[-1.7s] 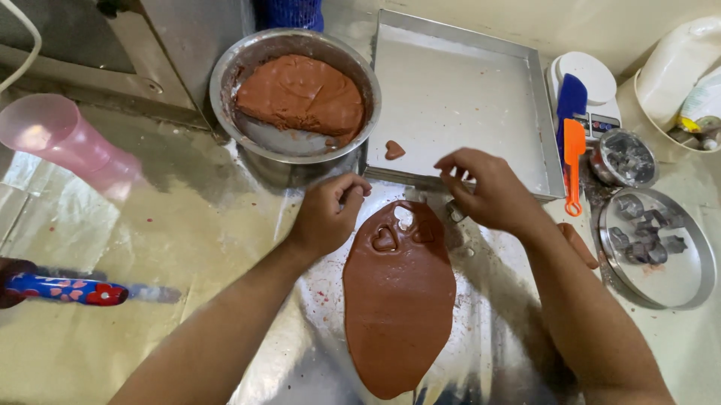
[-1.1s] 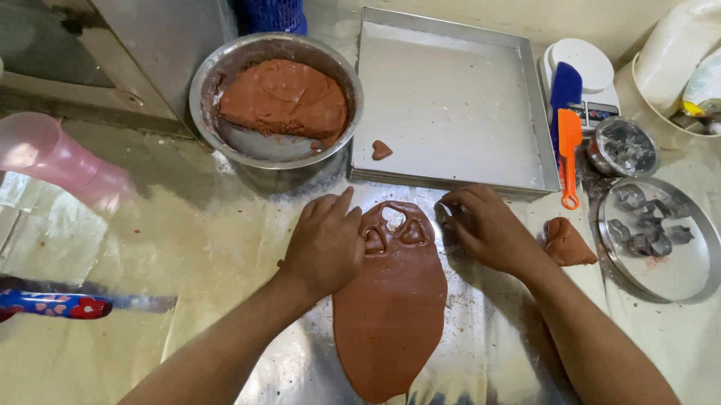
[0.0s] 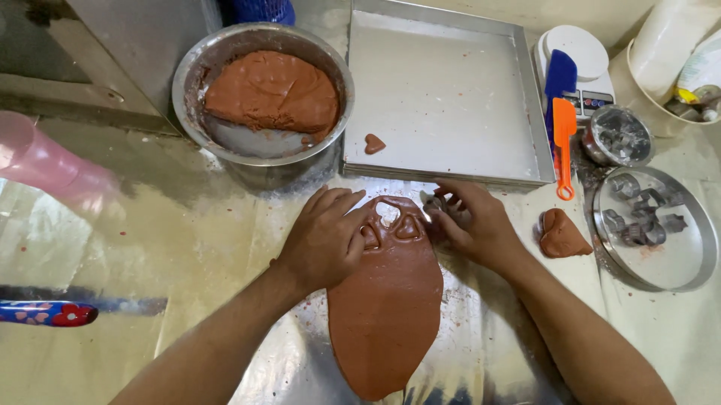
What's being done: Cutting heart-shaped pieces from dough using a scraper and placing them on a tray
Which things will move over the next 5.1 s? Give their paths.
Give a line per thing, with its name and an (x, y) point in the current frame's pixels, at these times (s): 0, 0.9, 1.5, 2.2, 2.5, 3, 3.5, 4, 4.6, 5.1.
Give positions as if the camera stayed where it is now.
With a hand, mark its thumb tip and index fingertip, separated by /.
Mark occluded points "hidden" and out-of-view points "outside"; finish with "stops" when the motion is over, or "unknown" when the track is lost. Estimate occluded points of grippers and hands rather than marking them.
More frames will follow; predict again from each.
heart-shaped metal cookie cutter: (433, 206) (412, 229) (411, 228) (406, 230) stops
right hand: (435, 213)/(436, 181) (403, 240)/(402, 212) (412, 235)/(408, 211) (398, 235)/(403, 211) (399, 236)/(404, 212) (403, 238)/(404, 215) (402, 232)/(406, 211) (403, 238)/(406, 215) (416, 233)/(412, 209) (414, 238)/(407, 217)

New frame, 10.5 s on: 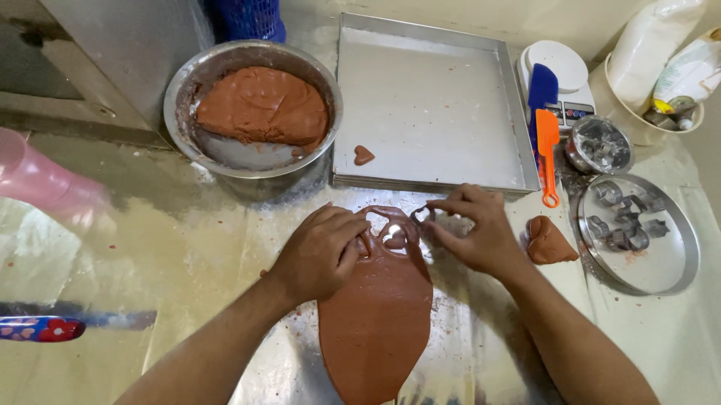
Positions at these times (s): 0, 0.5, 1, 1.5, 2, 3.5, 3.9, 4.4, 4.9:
heart-shaped metal cookie cutter: (422, 216) (442, 219) hidden hidden hidden (444, 220) stops
orange spatula scraper: (548, 151) (548, 151) (548, 151) (548, 151) (548, 151) (569, 136) (464, 252) (455, 247) (450, 245)
left hand: (356, 240)/(369, 229) (354, 239)/(368, 226) (356, 240)/(371, 227) (357, 242)/(370, 229) (358, 243)/(373, 230) (391, 237)/(411, 240) (391, 235)/(410, 216) (388, 238)/(408, 216) (388, 241)/(407, 208)
right hand: (427, 225)/(428, 208) (451, 223)/(448, 202) (402, 246)/(396, 227) (410, 245)/(396, 230) (408, 244)/(394, 234) (580, 166)/(578, 170) (499, 257)/(506, 278) (483, 253)/(498, 275) (484, 254)/(482, 262)

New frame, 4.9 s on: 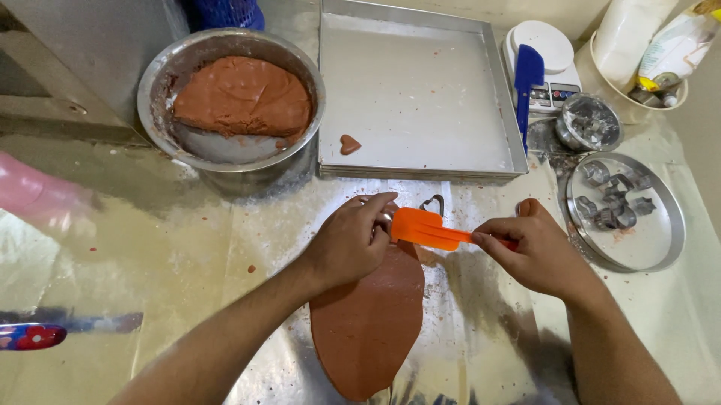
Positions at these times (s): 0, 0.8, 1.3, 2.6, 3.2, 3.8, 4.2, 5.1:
orange spatula scraper: (440, 232) (441, 229) (440, 235) (433, 239) (431, 233) (446, 161) (408, 139) (409, 127)
heart-shaped dough piece: hidden hidden hidden hidden hidden (402, 157) (372, 156) (378, 151)
left hand: (377, 230)/(396, 196) (398, 241)/(402, 209) (388, 242)/(399, 203) (392, 238)/(394, 192) (392, 236)/(387, 225) (341, 210)/(338, 225) (319, 212)/(323, 222) (317, 220)/(322, 229)
right hand: (475, 240)/(473, 247) (479, 234)/(481, 248) (475, 243)/(480, 251) (465, 244)/(469, 260) (463, 237)/(462, 256) (481, 164)/(482, 180) (436, 131)/(434, 138) (429, 112)/(437, 111)

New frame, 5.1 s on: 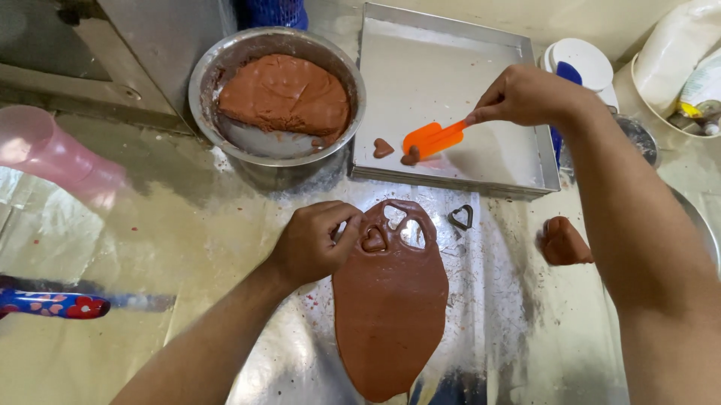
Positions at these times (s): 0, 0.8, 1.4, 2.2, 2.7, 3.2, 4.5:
heart-shaped metal cookie cutter: (461, 217) (461, 217) (461, 217) (461, 217) (461, 217) (461, 217) (443, 221)
orange spatula scraper: (446, 135) (439, 102) (401, 106) (405, 100) (410, 105) (410, 100) (462, 204)
heart-shaped dough piece: (411, 156) (398, 130) (398, 130) (398, 136) (409, 151) (405, 146) (405, 146)
left hand: (353, 220)/(356, 229) (359, 222)/(364, 230) (358, 221)/(361, 231) (358, 224)/(361, 234) (358, 226)/(361, 234) (359, 223)/(361, 233) (368, 265)/(370, 218)
right hand: (468, 122)/(475, 122) (468, 114)/(468, 114) (411, 138)/(399, 118) (402, 133)/(398, 128) (413, 149)/(403, 139) (413, 131)/(405, 128) (443, 232)/(443, 206)

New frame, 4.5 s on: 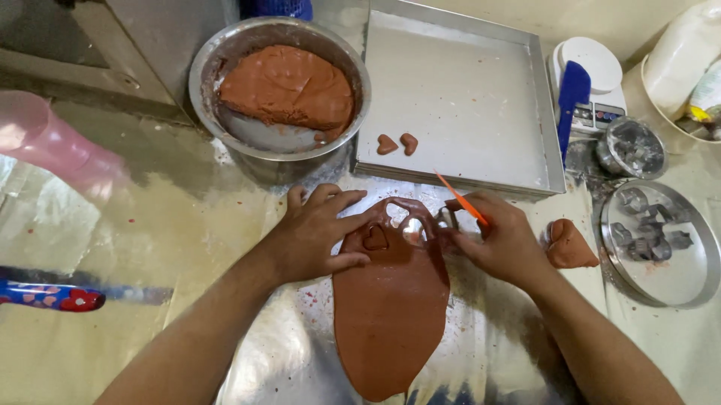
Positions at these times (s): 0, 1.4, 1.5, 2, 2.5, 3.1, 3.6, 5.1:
heart-shaped metal cookie cutter: (446, 220) hidden hidden hidden hidden hidden hidden (383, 239)
orange spatula scraper: (465, 204) (385, 231) (383, 236) (381, 249) (378, 257) (378, 258) (379, 261) (455, 243)
left hand: (369, 264)/(372, 216) (384, 254)/(379, 198) (373, 246)/(372, 198) (377, 231)/(391, 200) (371, 239)/(379, 231) (371, 240)/(378, 229) (373, 244)/(378, 234) (381, 254)/(390, 238)
right hand: (446, 231)/(446, 205) (398, 250)/(394, 242) (399, 250)/(385, 233) (394, 253)/(377, 235) (395, 252)/(378, 230) (398, 254)/(380, 231) (403, 256)/(383, 233) (472, 257)/(475, 249)

